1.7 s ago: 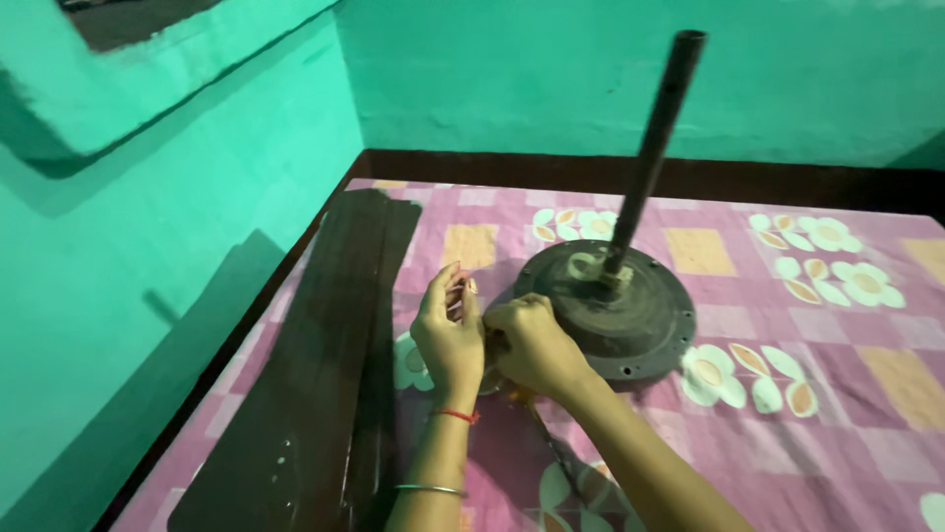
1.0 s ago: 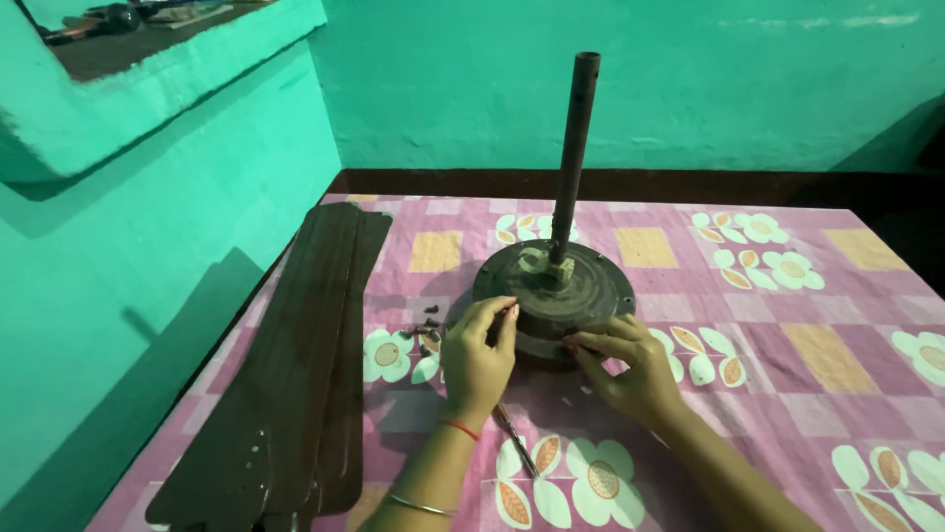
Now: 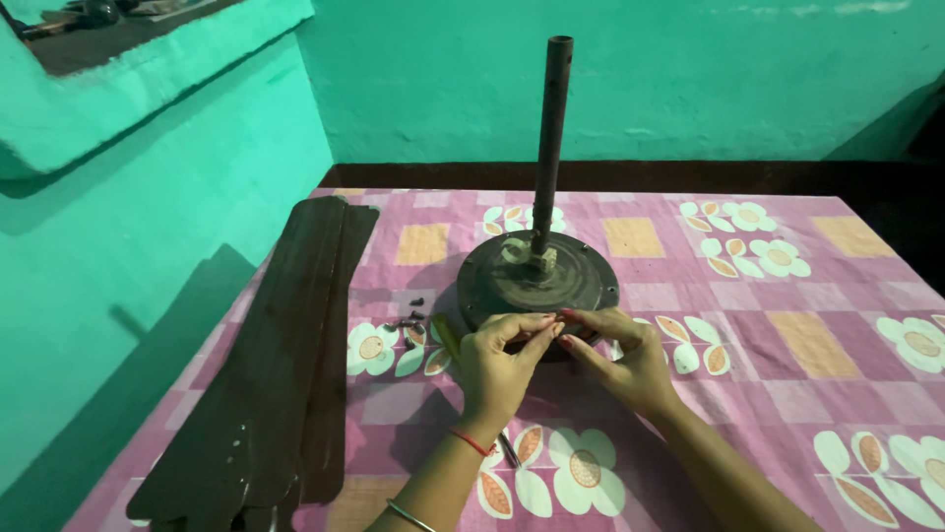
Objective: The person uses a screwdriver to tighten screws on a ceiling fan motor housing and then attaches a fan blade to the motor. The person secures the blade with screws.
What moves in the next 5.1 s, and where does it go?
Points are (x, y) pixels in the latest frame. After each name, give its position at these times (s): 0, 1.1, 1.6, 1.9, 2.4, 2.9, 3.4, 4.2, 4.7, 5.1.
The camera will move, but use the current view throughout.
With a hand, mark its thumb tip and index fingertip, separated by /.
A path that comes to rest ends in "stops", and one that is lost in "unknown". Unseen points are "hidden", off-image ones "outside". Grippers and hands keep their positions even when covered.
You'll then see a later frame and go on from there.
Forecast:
yellow-handled screwdriver: (459, 359) (459, 359) (459, 359) (459, 359) (459, 359) (471, 385) (474, 377) (489, 294) (616, 201) (606, 151)
left hand: (553, 327)/(549, 317) (526, 346)/(553, 334) (525, 342)/(549, 333) (524, 341)/(546, 332) (523, 340)/(543, 329) (462, 322)/(448, 306) (475, 341)/(434, 298) (454, 268)/(395, 223) (570, 207)/(538, 134) (575, 210)/(550, 127)
right hand: (567, 346)/(564, 311) (578, 330)/(576, 311) (576, 333)/(572, 316) (568, 339)/(566, 323) (566, 347)/(562, 327) (573, 340)/(568, 320) (569, 349)/(566, 327) (560, 351)/(561, 328) (558, 354)/(559, 335) (559, 357)/(559, 338)

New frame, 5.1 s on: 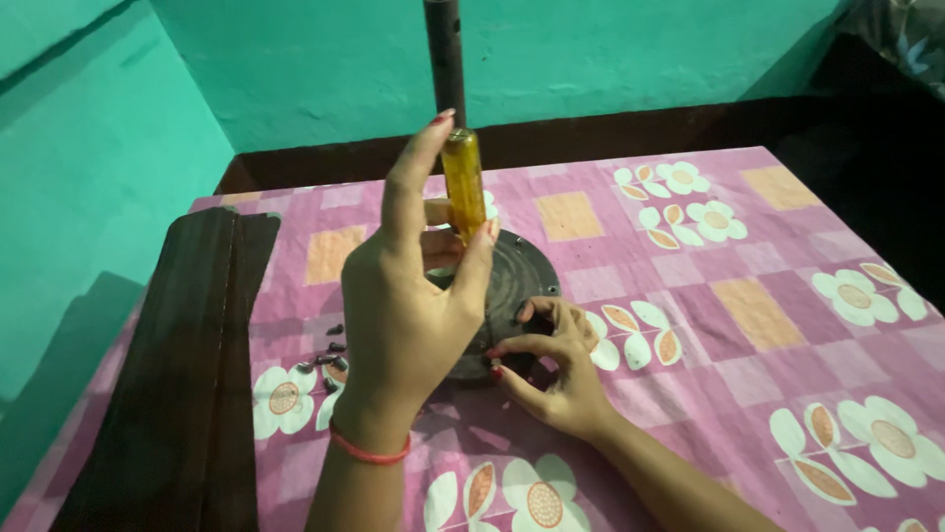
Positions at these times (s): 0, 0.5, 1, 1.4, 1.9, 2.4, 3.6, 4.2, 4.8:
yellow-handled screwdriver: (474, 241) (484, 250) (489, 259) (475, 252) (492, 285) (490, 303) (469, 267) (472, 280) (471, 277)
left hand: (489, 223)/(436, 122) (515, 234)/(477, 143) (517, 235)/(482, 141) (507, 223)/(456, 137) (519, 245)/(482, 159) (525, 253)/(485, 163) (497, 236)/(453, 134) (511, 238)/(478, 138) (506, 240)/(469, 141)

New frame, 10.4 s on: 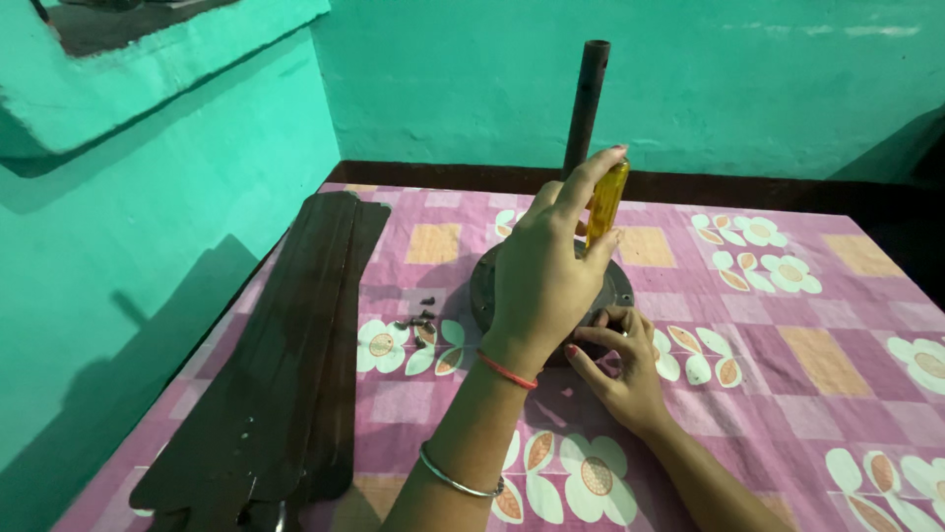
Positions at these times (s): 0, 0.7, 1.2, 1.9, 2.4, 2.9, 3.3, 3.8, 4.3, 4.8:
left hand: (616, 233)/(612, 149) (605, 228)/(603, 146) (600, 222)/(593, 134) (608, 227)/(605, 142) (612, 232)/(615, 150) (615, 234)/(621, 146) (621, 241)/(610, 150) (616, 235)/(615, 150) (623, 237)/(623, 150) (623, 237)/(622, 144)

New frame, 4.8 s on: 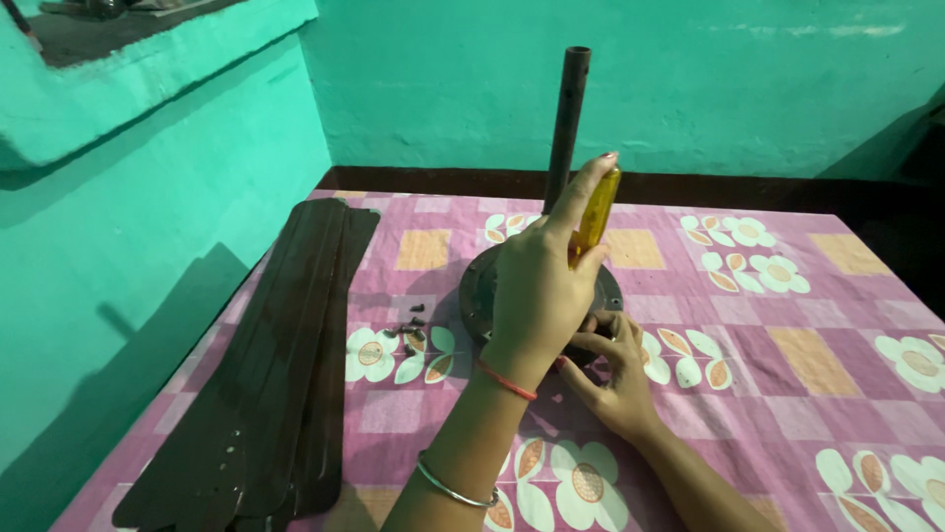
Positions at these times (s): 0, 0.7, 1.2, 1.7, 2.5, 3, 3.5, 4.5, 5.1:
yellow-handled screwdriver: (583, 250) (566, 258) (557, 250) (561, 255) (567, 249) (577, 249) (589, 247) (600, 246) (584, 250)

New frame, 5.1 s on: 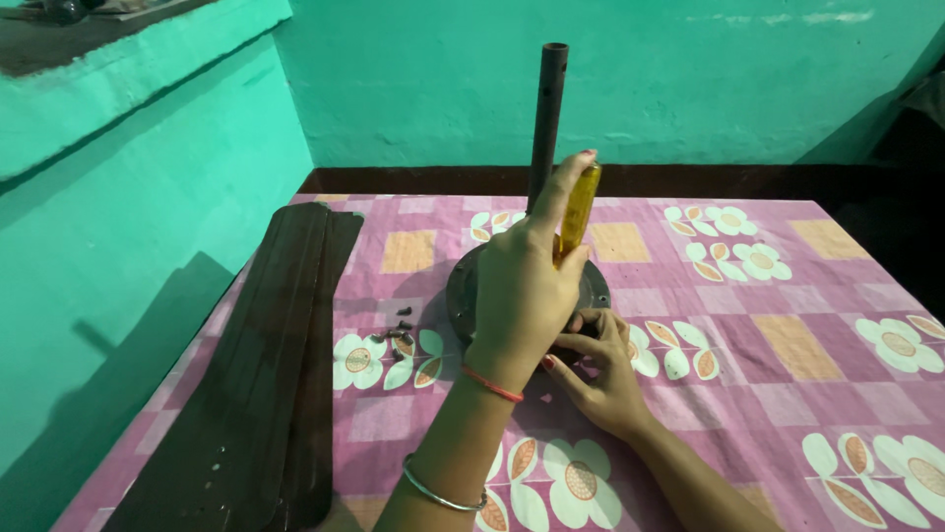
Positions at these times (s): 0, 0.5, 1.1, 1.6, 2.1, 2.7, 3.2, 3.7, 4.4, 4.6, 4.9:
yellow-handled screwdriver: (567, 251) (562, 255) (556, 263) (536, 252) (524, 236) (453, 347) (426, 446) stops
left hand: (590, 243)/(579, 150) (596, 244)/(593, 150) (610, 243)/(604, 155) (576, 241)/(561, 146) (566, 232)/(533, 136) (447, 313)/(435, 294) (454, 280)/(444, 286) (459, 272)/(459, 294) (458, 274)/(456, 292) (459, 281)/(461, 297) (462, 288)/(460, 305)
right hand: (547, 366)/(546, 344) (549, 365)/(549, 341) (549, 368)/(548, 344) (549, 366)/(552, 343) (549, 368)/(551, 344) (538, 384)/(541, 344) (553, 395)/(526, 349) (577, 329)/(614, 298) (592, 321)/(606, 297) (606, 313)/(608, 298) (592, 327)/(594, 298)

